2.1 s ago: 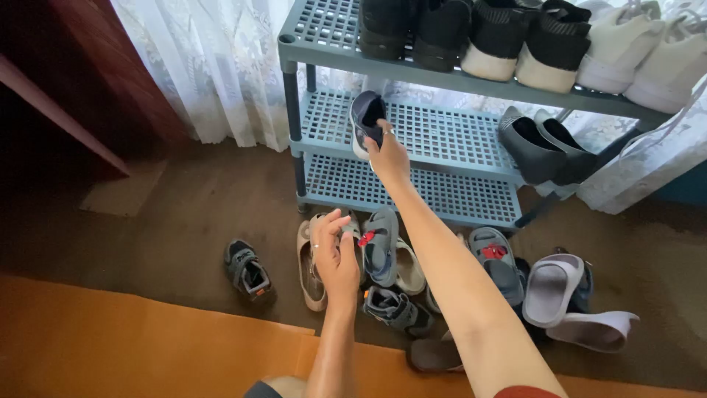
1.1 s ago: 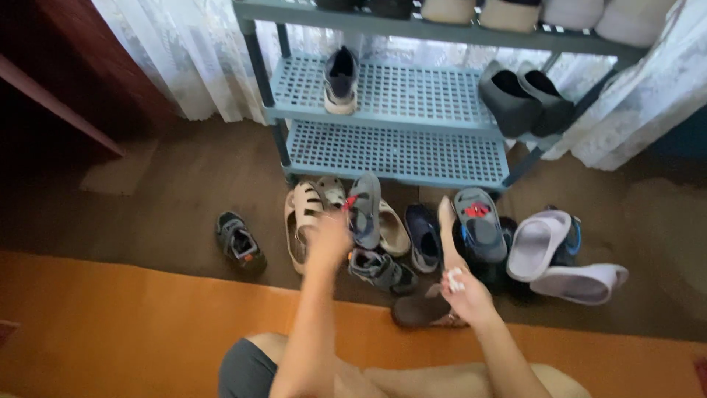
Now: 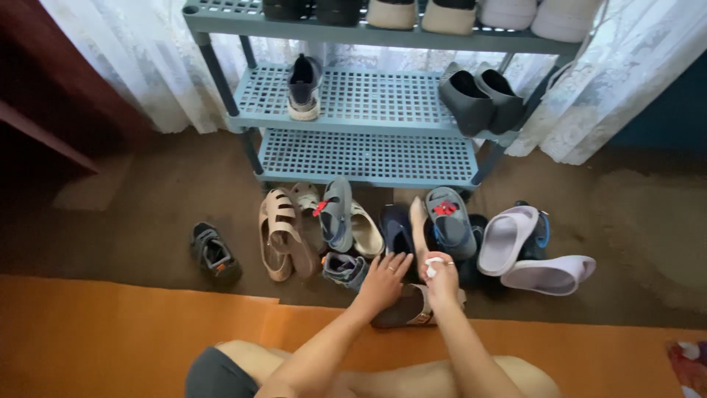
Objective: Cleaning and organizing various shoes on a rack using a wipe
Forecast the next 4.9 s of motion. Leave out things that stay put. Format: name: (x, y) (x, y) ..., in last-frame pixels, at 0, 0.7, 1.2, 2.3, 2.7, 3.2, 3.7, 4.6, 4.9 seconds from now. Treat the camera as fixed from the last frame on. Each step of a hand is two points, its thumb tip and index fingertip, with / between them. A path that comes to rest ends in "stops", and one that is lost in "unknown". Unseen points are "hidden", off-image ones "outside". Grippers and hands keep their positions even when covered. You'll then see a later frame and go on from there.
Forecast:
navy slip-on sneaker: (398, 230) (404, 212) (410, 224) (374, 209) (359, 202) (356, 202) (348, 206) (347, 213) (349, 213)
crumpled white wipe: (432, 266) (419, 274) (422, 278) (400, 271) (403, 264) (414, 215) (361, 205) (360, 178) (364, 184)
left hand: (401, 282)/(409, 254) (398, 249)/(396, 245) (400, 269)/(392, 260) (353, 227)/(359, 217) (344, 221)/(351, 208) (341, 230)/(362, 223) (343, 241)/(360, 213) (379, 253)/(364, 258) (382, 249)/(365, 256)
right hand: (433, 261)/(433, 254) (427, 249)/(415, 257) (429, 257)/(412, 261) (406, 267)/(396, 249) (410, 259)/(404, 253) (417, 222)/(418, 201) (373, 208)/(362, 195) (366, 186)/(358, 177) (374, 199)/(360, 185)

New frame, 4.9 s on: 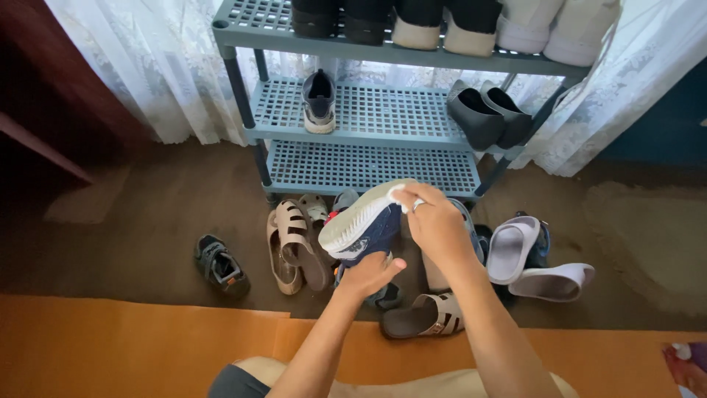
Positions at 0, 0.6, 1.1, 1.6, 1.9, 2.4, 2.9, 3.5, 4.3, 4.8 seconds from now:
navy slip-on sneaker: (366, 223) (368, 223) (366, 221) (366, 222) (367, 217) (380, 216) (378, 207) (370, 211) (362, 214) (358, 215)
crumpled white wipe: (397, 196) (391, 203) (414, 190) (432, 194) (388, 216) (415, 188) (453, 194) (411, 205) (381, 218) (397, 228)
left hand: (405, 260)/(383, 266) (411, 273)/(386, 254) (405, 270)/(378, 269) (396, 267)/(380, 260) (378, 249)/(383, 222) (362, 244)/(389, 227) (320, 225)/(369, 209) (307, 220)/(360, 204) (305, 221)/(352, 204) (300, 221)/(344, 202)
right hand: (407, 210)/(393, 197) (406, 215)/(391, 197) (424, 206)/(410, 191) (437, 211)/(425, 189) (402, 228)/(390, 203) (437, 208)/(424, 181) (447, 198)/(459, 186) (414, 214)/(414, 199) (392, 223)/(386, 210) (404, 236)/(401, 225)

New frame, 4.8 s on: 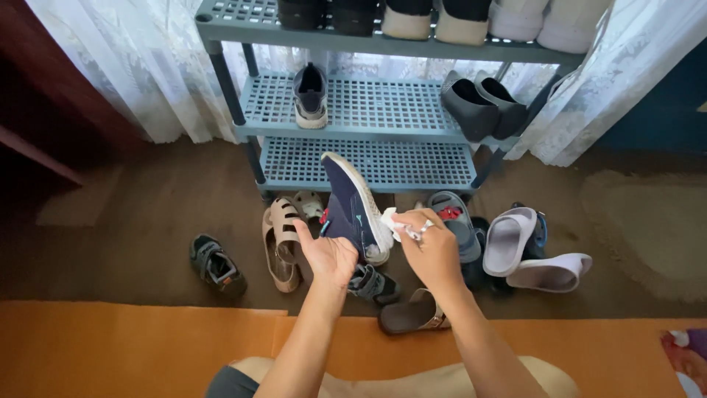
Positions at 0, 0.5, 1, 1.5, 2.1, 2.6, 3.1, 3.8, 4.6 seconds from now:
navy slip-on sneaker: (353, 210) (332, 215) (335, 210) (375, 224) (373, 225) (367, 212) (360, 202) (359, 206) (376, 199)
crumpled white wipe: (392, 221) (396, 249) (403, 253) (402, 208) (398, 207) (421, 224) hidden hidden hidden
left hand: (294, 217)/(339, 197) (298, 217)/(329, 197) (290, 214)/(326, 193) (394, 252)/(397, 231) (402, 245)/(395, 244) (388, 233)/(382, 224) (329, 209)/(354, 196) (349, 222)/(363, 215) (409, 266)/(407, 236)
right hand: (399, 230)/(396, 218) (399, 253)/(395, 245) (410, 257)/(407, 248) (413, 215)/(408, 207) (406, 216)/(403, 210) (424, 230)/(417, 220) (379, 262)/(389, 259) (375, 251)/(383, 254) (394, 229)/(395, 232)

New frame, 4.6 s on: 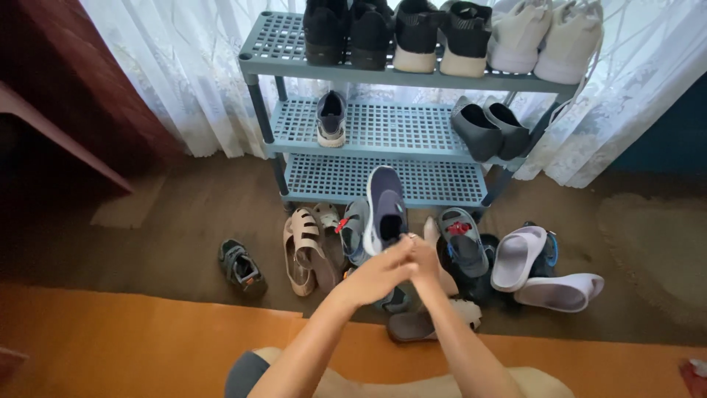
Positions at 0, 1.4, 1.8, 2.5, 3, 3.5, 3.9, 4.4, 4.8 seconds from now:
navy slip-on sneaker: (386, 209) (356, 117) stops
crumpled white wipe: hidden (398, 149) (368, 182) (324, 228) stops
white lace-up sneaker: (519, 36) (519, 36) (519, 36) (519, 36) (518, 45) (520, 45) (532, 38) (530, 40) (524, 98)
white lace-up sneaker: (569, 43) (569, 43) (569, 43) (569, 43) (564, 55) (564, 54) (574, 43) (579, 47) (588, 99)
left hand: (412, 270)/(412, 243) (314, 213)/(317, 202) (337, 217)/(358, 214) (314, 218)/(322, 210) stops
right hand: (402, 238)/(403, 242) (400, 141)/(394, 136) (350, 233)/(347, 227) (533, 47)/(560, 17) (532, 46)/(562, 20) (527, 55)/(565, 25) (554, 61)/(577, 43) (533, 65)/(578, 32) (519, 182)/(567, 156)

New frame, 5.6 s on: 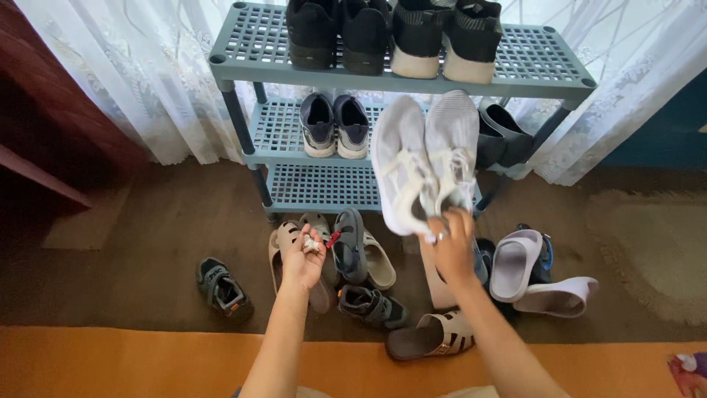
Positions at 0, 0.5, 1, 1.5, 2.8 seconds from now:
white lace-up sneaker: (402, 166) (403, 184) (404, 136) stops
white lace-up sneaker: (453, 155) (444, 170) (443, 128) (440, 135) (440, 138)
right hand: (421, 233)/(430, 223) (424, 244)/(433, 231) (413, 163)/(428, 136) (432, 159)/(444, 132) (345, 142)/(330, 102)

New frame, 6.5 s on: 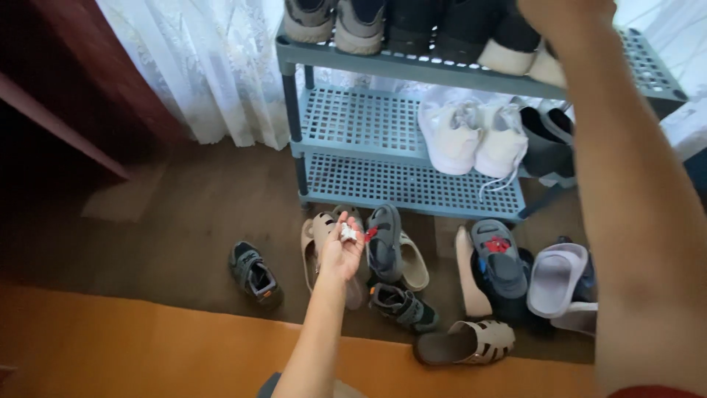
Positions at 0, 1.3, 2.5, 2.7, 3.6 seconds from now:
black knit sneaker with white sole: (511, 42) (601, 48) (607, 33) stops
black knit sneaker with white sole: (550, 64) (660, 69) (698, 27) (706, 35) (706, 35)
all-black sneaker: (412, 25) (412, 25) (412, 25) (412, 25) (414, 3)
all-black sneaker: (465, 30) (465, 30) (465, 30) (465, 30) (470, 5)
right hand: outside (618, 67)/(669, 24) (606, 59)/(648, 37) (584, 55)/outside (417, 31)/outside

